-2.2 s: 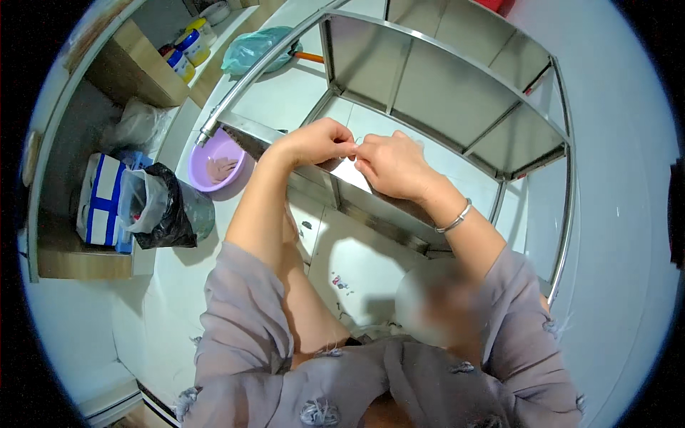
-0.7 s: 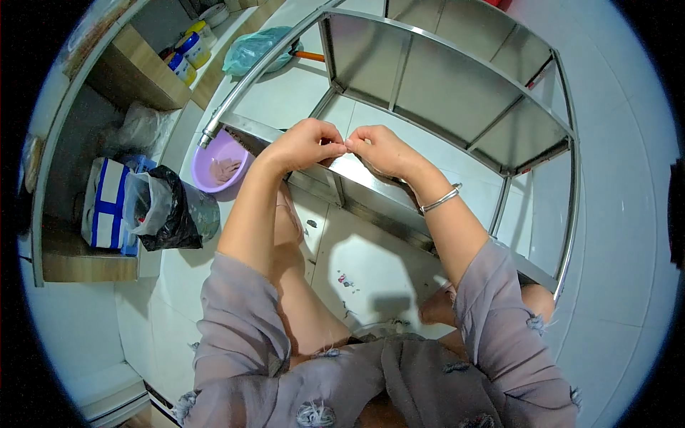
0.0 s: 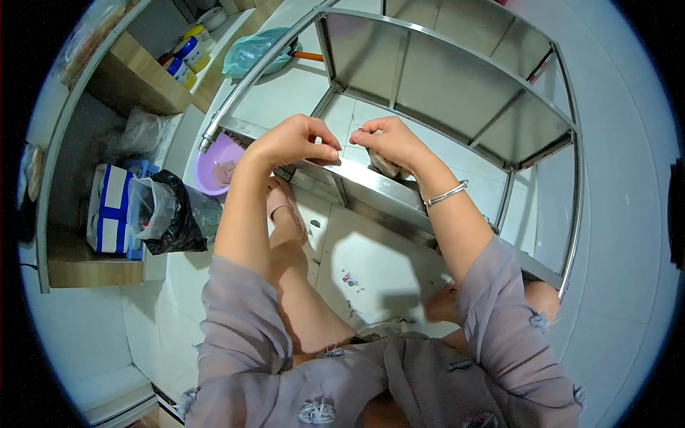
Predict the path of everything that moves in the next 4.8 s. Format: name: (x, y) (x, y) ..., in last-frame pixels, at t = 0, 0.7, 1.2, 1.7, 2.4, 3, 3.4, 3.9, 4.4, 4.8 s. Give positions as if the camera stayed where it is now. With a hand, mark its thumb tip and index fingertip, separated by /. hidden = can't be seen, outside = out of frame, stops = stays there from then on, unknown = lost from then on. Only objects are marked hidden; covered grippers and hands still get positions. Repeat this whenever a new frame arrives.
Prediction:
beige cleaning cloth: (385, 165) (378, 169) (378, 166) (378, 164) (377, 159) (368, 162) (370, 165) (372, 171) (374, 177) (384, 151)
left hand: (335, 152)/(333, 149) (312, 124)/(314, 131) (316, 122)/(317, 129) (317, 125)/(318, 131) (323, 134)/(324, 137) (322, 138)/(321, 143) (320, 141)/(321, 143) (332, 153)/(328, 153) (321, 146)/(313, 152) (277, 110)/(277, 115)
right hand: (352, 138)/(356, 144) (340, 158)/(343, 156) (345, 157)/(352, 153) (338, 149)/(341, 148) (347, 142)/(348, 138) (339, 156)/(341, 154) (340, 140)/(338, 143) (340, 155)/(339, 160) (346, 148)/(353, 152) (357, 109)/(362, 119)

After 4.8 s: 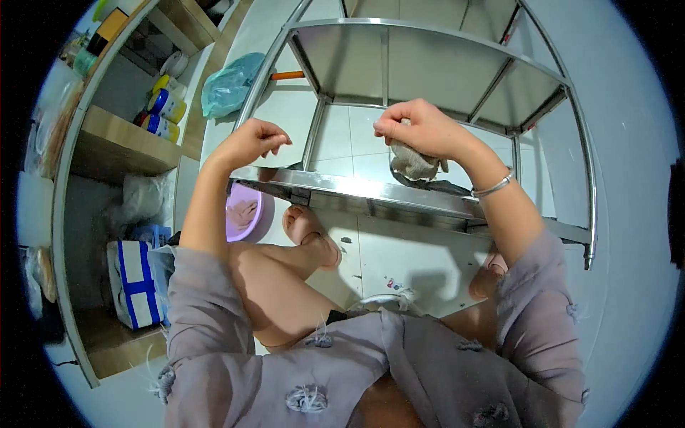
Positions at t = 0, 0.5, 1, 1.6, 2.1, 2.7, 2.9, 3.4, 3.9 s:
beige cleaning cloth: (413, 162) (369, 160) (380, 163) (375, 175) (322, 146) (324, 147) (323, 153) (320, 174) (387, 189)
left hand: (286, 144)/(286, 149) (257, 157)/(265, 151) (150, 211)/(156, 223) (160, 230)/(158, 226) (248, 164)/(251, 162) (247, 190)/(247, 186) (256, 187)/(256, 184) (301, 192)/(312, 167) (330, 192)/(332, 172)
right hand: (377, 127)/(381, 134) (359, 169)/(379, 160) (369, 167)/(384, 160) (382, 168)/(381, 155) (268, 157)/(272, 150) (269, 162)/(276, 156) (247, 157)/(254, 152) (365, 125)/(334, 123) (441, 180)/(452, 173)

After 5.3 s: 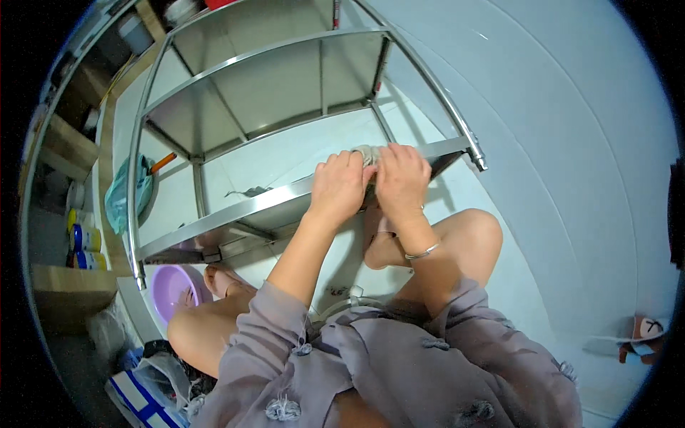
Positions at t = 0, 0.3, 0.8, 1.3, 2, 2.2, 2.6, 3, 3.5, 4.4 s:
beige cleaning cloth: (367, 157) (237, 195) (352, 168) (244, 207) (262, 212) (262, 213) (262, 214) (250, 210) (244, 222) (256, 225)
gray protective film sheet: (255, 192) (255, 192) (255, 192) (262, 190) (274, 188) (277, 187) (277, 183) (275, 190) (274, 185) (277, 198)
left hand: (360, 174)/(356, 166) (228, 203)/(227, 206) (345, 177)/(336, 174) (208, 195)/(215, 204) (270, 194)/(269, 187) (267, 205)/(267, 202) (269, 195)/(266, 190) (255, 174)/(251, 173) (258, 193)/(245, 192) (263, 208)/(262, 201)
right hand: (382, 161)/(386, 148) (245, 218)/(245, 203) (365, 171)/(367, 159) (248, 168)/(256, 180) (281, 195)/(285, 195) (272, 182)/(278, 181) (270, 195)/(291, 196) (281, 200)/(291, 193) (280, 190)/(286, 184) (284, 203)/(285, 199)

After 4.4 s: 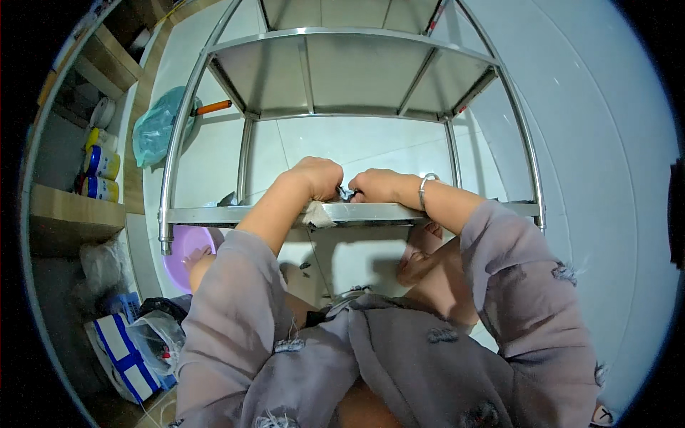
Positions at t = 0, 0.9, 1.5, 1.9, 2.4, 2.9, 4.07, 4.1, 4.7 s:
gray protective film sheet: (346, 194) (349, 197) (355, 198) (362, 198) (374, 201) (373, 199) (367, 204) (368, 205) (373, 192)
left hand: (331, 201)/(329, 191) (328, 199)/(329, 196) (337, 201)/(331, 194) (339, 212)/(334, 202) (338, 209)/(332, 198) (337, 206)/(332, 198) (333, 206)/(333, 200) (334, 206)/(334, 200) (347, 175)/(333, 170)
right hand: (354, 203)/(354, 197) (349, 208)/(357, 194) (369, 202)/(364, 196) (364, 207)/(377, 200) (399, 206)/(404, 201) (394, 204)/(397, 201) (385, 211)/(394, 211) (385, 212)/(395, 211) (396, 194)/(398, 190)

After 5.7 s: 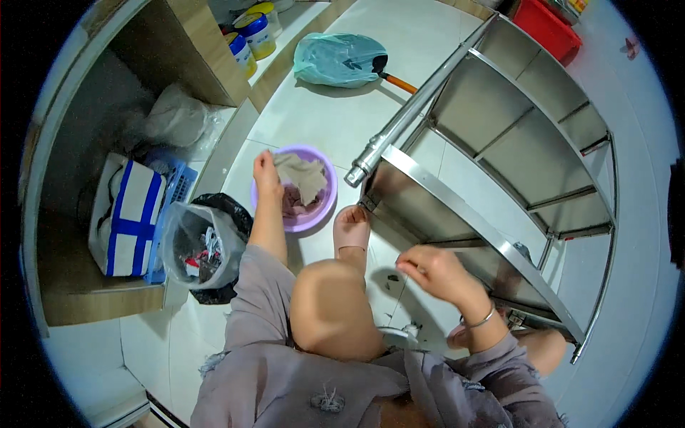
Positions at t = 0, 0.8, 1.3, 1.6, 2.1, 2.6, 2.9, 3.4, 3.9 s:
beige cleaning cloth: (301, 175) (296, 189) (303, 187) (295, 184) (272, 186) (453, 153) (469, 218) (540, 291) (453, 192)
left hand: (265, 152)/(267, 150) (286, 184)/(287, 177) (286, 182)/(300, 179) (289, 182)/(297, 178) (258, 181)/(269, 178) (430, 124)/(439, 122) (480, 206)/(476, 202) (550, 284)/(535, 286) (447, 188)/(444, 190)
right hand: (403, 268)/(404, 264) (334, 230)/(332, 219) (292, 185)/(300, 181) (289, 179)/(295, 184) (266, 191)/(274, 183) (486, 155)/(494, 149) (485, 224)/(484, 211) (558, 286)/(549, 279) (470, 191)/(465, 189)

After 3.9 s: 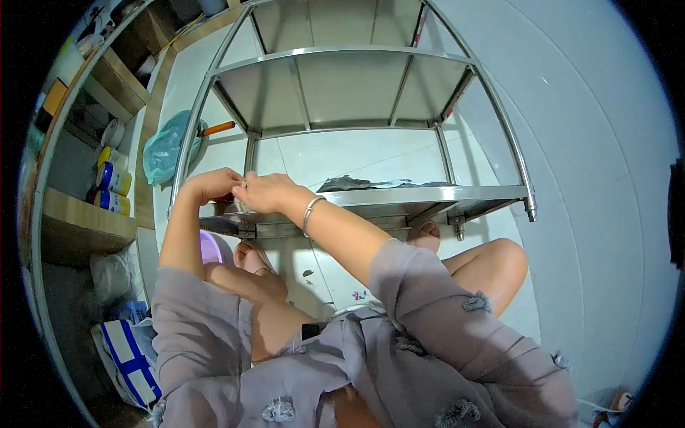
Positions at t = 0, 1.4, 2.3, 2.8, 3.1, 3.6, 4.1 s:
beige cleaning cloth: (245, 193) (480, 191) hidden hidden hidden hidden hidden
gray protective film sheet: (364, 184) (392, 193) (390, 187) (387, 200) (378, 192) (364, 196) (363, 193)
left hand: (243, 192)/(245, 195) (333, 201)/(330, 196) (358, 199)/(354, 198) (358, 211)/(350, 208) (359, 206)/(350, 204) (354, 206)/(350, 202) (364, 213)/(349, 211)
right hand: (238, 188)/(255, 181) (480, 179)/(480, 183) (433, 181)/(433, 184) (431, 186)/(436, 192) (400, 194)/(423, 194) (373, 208)/(383, 207) (375, 198)/(383, 194)

